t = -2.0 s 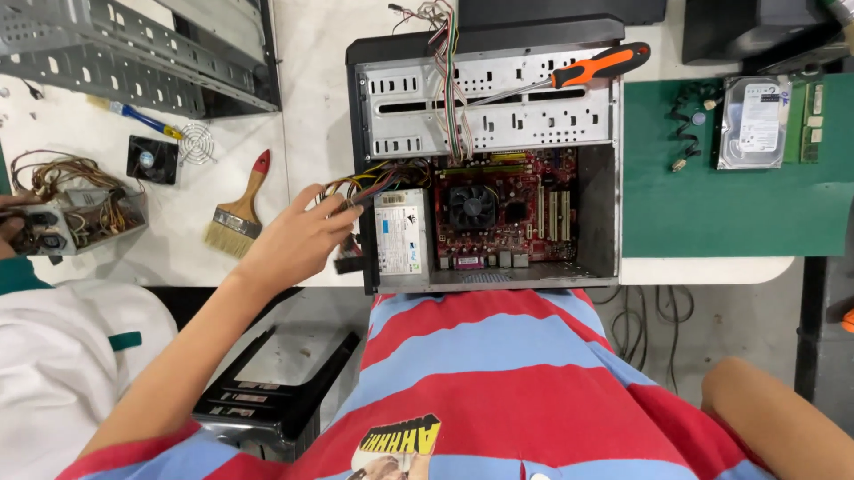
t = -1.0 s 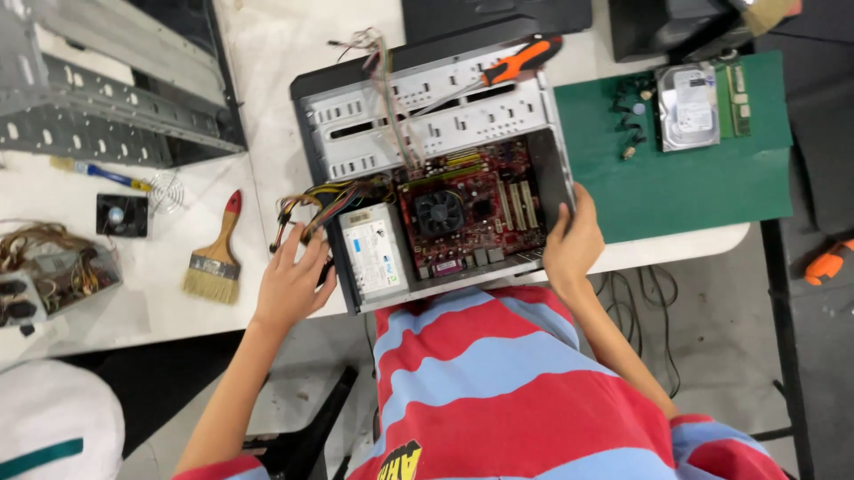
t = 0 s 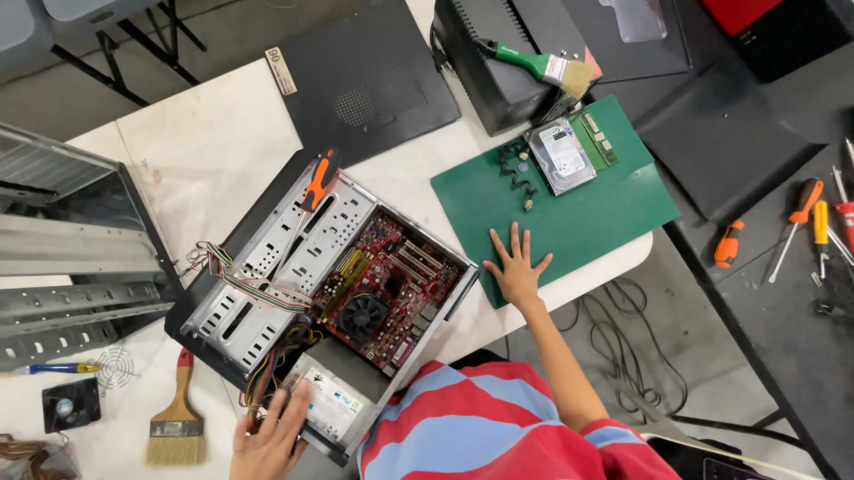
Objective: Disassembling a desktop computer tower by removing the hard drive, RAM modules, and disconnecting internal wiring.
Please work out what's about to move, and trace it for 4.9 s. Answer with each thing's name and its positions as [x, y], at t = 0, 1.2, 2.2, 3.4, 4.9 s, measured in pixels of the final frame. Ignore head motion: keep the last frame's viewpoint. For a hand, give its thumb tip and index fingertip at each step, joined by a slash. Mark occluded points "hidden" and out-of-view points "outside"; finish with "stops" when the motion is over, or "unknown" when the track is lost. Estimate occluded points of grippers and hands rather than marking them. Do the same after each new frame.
open desktop computer case: [324, 304] [320, 277] [330, 259] stops
long screwdriver with orange and black handle: [307, 209] [307, 209] [295, 204] [547, 317] [545, 353]
left hand: [297, 431]/[310, 387] [362, 400]/[359, 379] [399, 384]/[382, 371] [471, 332]/[445, 291] [450, 352]/[447, 291]
right hand: [484, 261]/[491, 230] [397, 219]/[428, 173] [378, 132]/[373, 125] [543, 321]/[547, 320] [548, 353]/[546, 351]

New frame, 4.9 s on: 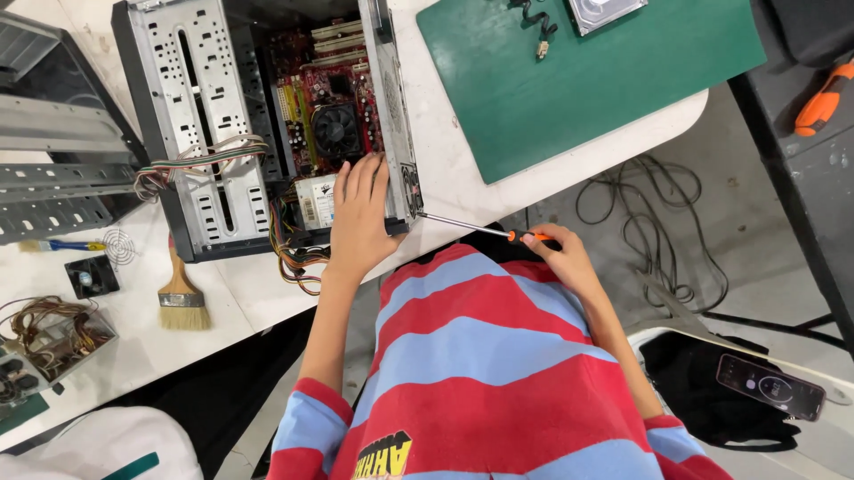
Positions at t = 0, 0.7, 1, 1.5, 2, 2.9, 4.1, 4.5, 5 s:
long screwdriver with orange and black handle: [504, 233] [516, 221] [514, 212] [517, 210] [511, 225] [513, 208] stops
left hand: [403, 231]/[389, 159] [404, 232]/[390, 162] [404, 233]/[388, 162] [404, 233]/[389, 162] [395, 231]/[386, 164] [463, 251]/[442, 168] [444, 236]/[445, 224] [529, 209]/[529, 202] [545, 217]/[545, 198]
right hand: [523, 236]/[525, 235] [541, 225]/[546, 220] [538, 218]/[545, 209] [550, 232]/[565, 230] [547, 250]/[548, 261] [558, 202]/[564, 204] [588, 219]/[581, 195] [601, 197]/[585, 180] [574, 227]/[590, 210]

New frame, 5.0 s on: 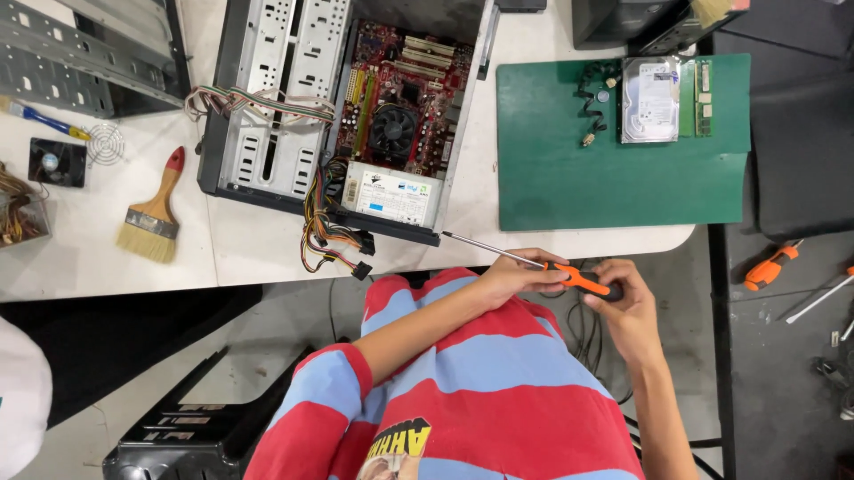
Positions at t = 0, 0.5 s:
left hand: [565, 277]/[567, 262] [553, 265]/[558, 255]

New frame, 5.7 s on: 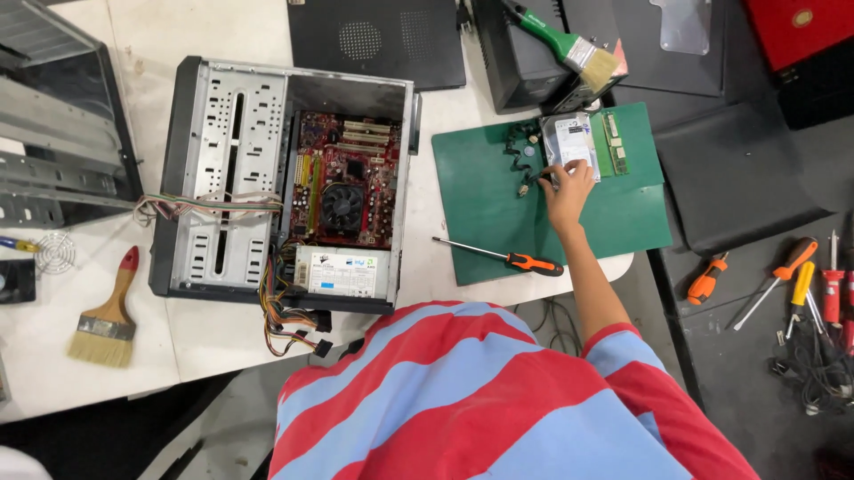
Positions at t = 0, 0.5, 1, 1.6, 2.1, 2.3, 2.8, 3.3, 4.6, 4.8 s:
long screwdriver with orange and black handle: [504, 257] [499, 251] [519, 270] [475, 303] [469, 299] [470, 299] [470, 307] [470, 292] [472, 298] [476, 298]
right hand: [541, 180]/[547, 173] [504, 267]/[517, 246] [526, 284]/[532, 278] [489, 310]/[491, 302] [483, 306]/[484, 300] [483, 306]/[484, 299] [482, 318]/[481, 320] [486, 306]/[483, 286] [526, 288]/[517, 305] [518, 317]/[526, 299]

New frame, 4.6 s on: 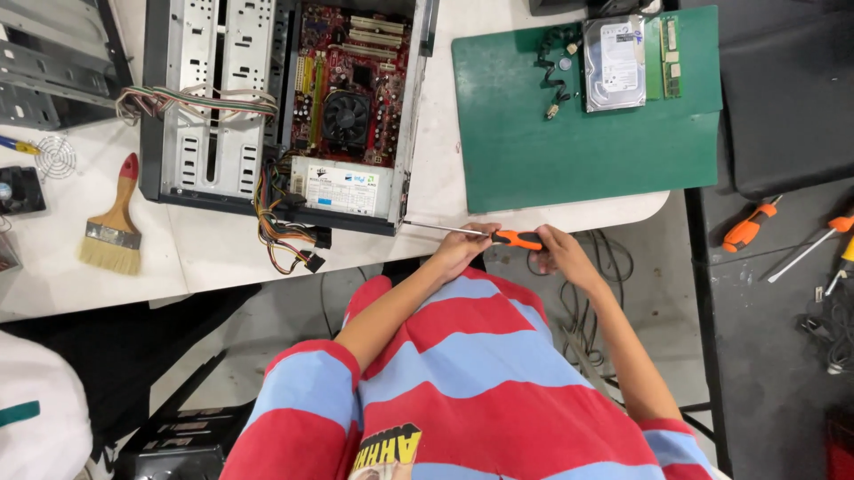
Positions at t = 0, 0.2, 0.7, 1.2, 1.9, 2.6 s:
left hand: [493, 240]/[494, 226] [497, 228]/[495, 222] [497, 230]/[501, 228] [498, 237]/[495, 217] [502, 233]/[500, 215] [414, 214]/[422, 217]
right hand: [541, 227]/[530, 244] [529, 256]/[540, 238] [535, 258]/[539, 230] [536, 244]/[537, 223] [529, 255]/[539, 213] [532, 237]/[530, 227]

